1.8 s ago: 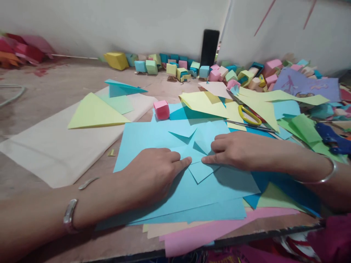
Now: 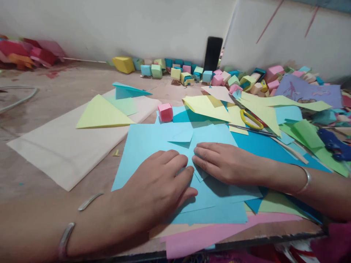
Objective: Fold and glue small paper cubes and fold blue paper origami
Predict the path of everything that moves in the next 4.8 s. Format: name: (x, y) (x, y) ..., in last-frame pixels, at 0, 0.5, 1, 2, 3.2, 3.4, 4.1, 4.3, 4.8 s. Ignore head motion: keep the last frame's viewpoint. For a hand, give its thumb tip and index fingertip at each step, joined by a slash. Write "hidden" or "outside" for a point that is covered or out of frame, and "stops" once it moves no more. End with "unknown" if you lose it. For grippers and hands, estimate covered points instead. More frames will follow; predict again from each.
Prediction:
left hand: (188, 192)/(185, 184) (159, 192)/(178, 170) (182, 170)/(178, 176) (171, 209)/(180, 191) (161, 207)/(172, 199) (163, 210)/(169, 205) (168, 203)/(185, 188) (170, 198)/(183, 187) (177, 193)/(183, 191)
right hand: (203, 168)/(196, 163) (207, 152)/(200, 150) (201, 174)/(206, 170) (203, 165)/(204, 170) (203, 165)/(205, 171) (203, 164)/(205, 170) (202, 165)/(205, 167) (207, 163)/(208, 166) (214, 181)/(203, 186)

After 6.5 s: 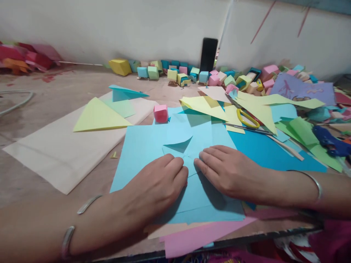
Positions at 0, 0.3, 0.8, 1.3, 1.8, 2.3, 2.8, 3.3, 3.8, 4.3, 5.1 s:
light blue origami paper: (184, 155) (186, 152) (188, 153) (188, 153) (186, 150) (186, 158) (186, 156) (184, 145) (184, 154) (184, 152) (189, 137)
left hand: (166, 195)/(176, 195) (182, 174)/(180, 177) (178, 154)/(181, 143) (180, 152)/(178, 156) (175, 154)/(173, 149) (180, 160)/(178, 152) (183, 171)/(175, 157) (189, 152)/(192, 147) (181, 154)/(181, 160) (181, 157)/(189, 159) (186, 151)/(189, 144)
right hand: (204, 170)/(201, 167) (204, 170)/(204, 171) (198, 156)/(197, 155) (195, 153)/(192, 151) (193, 151)/(193, 143) (195, 154)/(193, 140) (198, 160)/(190, 142) (203, 148)/(197, 149) (203, 155)/(193, 152) (198, 158)/(196, 160) (202, 138)/(206, 143)

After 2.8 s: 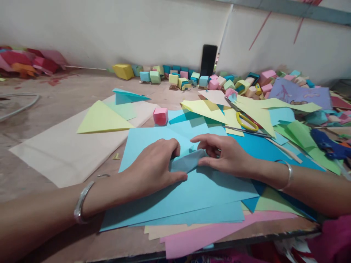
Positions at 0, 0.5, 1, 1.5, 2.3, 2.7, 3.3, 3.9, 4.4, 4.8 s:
light blue origami paper: (187, 158) (184, 146) (185, 155) (184, 154) (190, 138) (189, 136) stops
left hand: (184, 173)/(175, 158) (190, 153)/(193, 149) (182, 156)/(181, 161) (182, 158)/(189, 160) (186, 152)/(190, 146) (189, 144)/(180, 149) (188, 145)/(178, 150) (189, 142)/(182, 151) (190, 142)/(183, 151) (187, 145)/(182, 151)
right hand: (198, 162)/(190, 144) (203, 150)/(197, 150) (203, 157)/(193, 154) (198, 160)/(196, 161) (202, 140)/(206, 144) (202, 140)/(208, 146) (201, 141)/(207, 145) (199, 141)/(204, 141) (197, 143)/(201, 139) (197, 146)/(202, 139)

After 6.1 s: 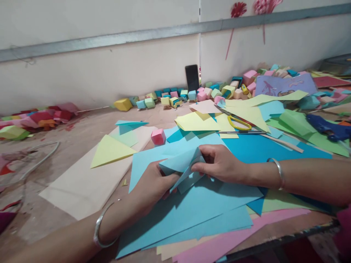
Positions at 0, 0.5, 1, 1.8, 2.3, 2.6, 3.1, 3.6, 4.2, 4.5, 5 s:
light blue origami paper: (183, 165) (184, 151) (184, 151) (183, 152) (184, 151) (184, 151) (184, 153) (184, 159) (187, 161) (187, 153) (182, 158)
left hand: (184, 178)/(178, 182) (185, 161)/(186, 165) (188, 164)/(182, 168) (186, 165)/(181, 169) (186, 166)/(184, 167) (185, 162)/(183, 167) (187, 167)/(182, 170) (188, 164)/(187, 169) (182, 161)/(176, 158) (181, 165)/(180, 148) (178, 159)/(177, 166)
right hand: (191, 169)/(199, 167) (193, 158)/(199, 158) (193, 157)/(198, 157) (192, 157)/(197, 157) (194, 156)/(198, 156) (194, 156)/(199, 157) (194, 155)/(201, 157) (192, 159)/(198, 163) (197, 159)/(186, 154) (202, 156)/(195, 154) (202, 169)/(186, 170)

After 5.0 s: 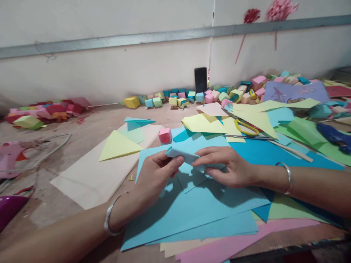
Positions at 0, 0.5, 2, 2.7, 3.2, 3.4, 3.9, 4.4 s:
light blue origami paper: (189, 157) (199, 151) (208, 160) (205, 161) (209, 163) (208, 160) (206, 159) (208, 164)
left hand: (186, 158)/(184, 165) (209, 159)/(212, 149) (207, 168)/(204, 175) (208, 166)/(211, 167) (213, 169)/(215, 173) (209, 165)/(214, 165) (204, 161)/(209, 155) (205, 162)/(206, 166)
right hand: (209, 169)/(193, 169) (203, 164)/(198, 173) (216, 170)/(217, 171) (213, 164)/(217, 167) (214, 167)/(222, 171) (215, 170)/(219, 168) (215, 163)/(216, 166) (214, 167)/(215, 171)

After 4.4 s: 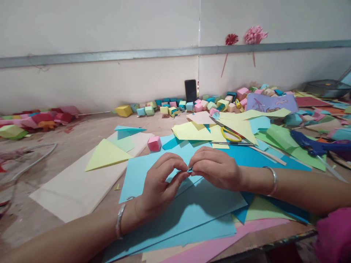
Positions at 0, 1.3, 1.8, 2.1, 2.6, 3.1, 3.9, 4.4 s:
light blue origami paper: (189, 171) (189, 176) (188, 173) (189, 162) (177, 153) (187, 161) (189, 164) (190, 163)
left hand: (188, 169)/(188, 173) (184, 166)/(182, 173) (188, 168)/(186, 165) (185, 165)/(180, 163) (188, 162)/(195, 154) (181, 166)/(189, 156) (187, 171)/(195, 172) (188, 172)/(198, 170)
right hand: (194, 174)/(195, 178) (190, 171)/(194, 175) (192, 163)/(192, 166) (200, 157)/(197, 162) (188, 181)/(189, 177) (193, 167)/(193, 165) (193, 167)/(196, 169) (196, 163)/(199, 166)

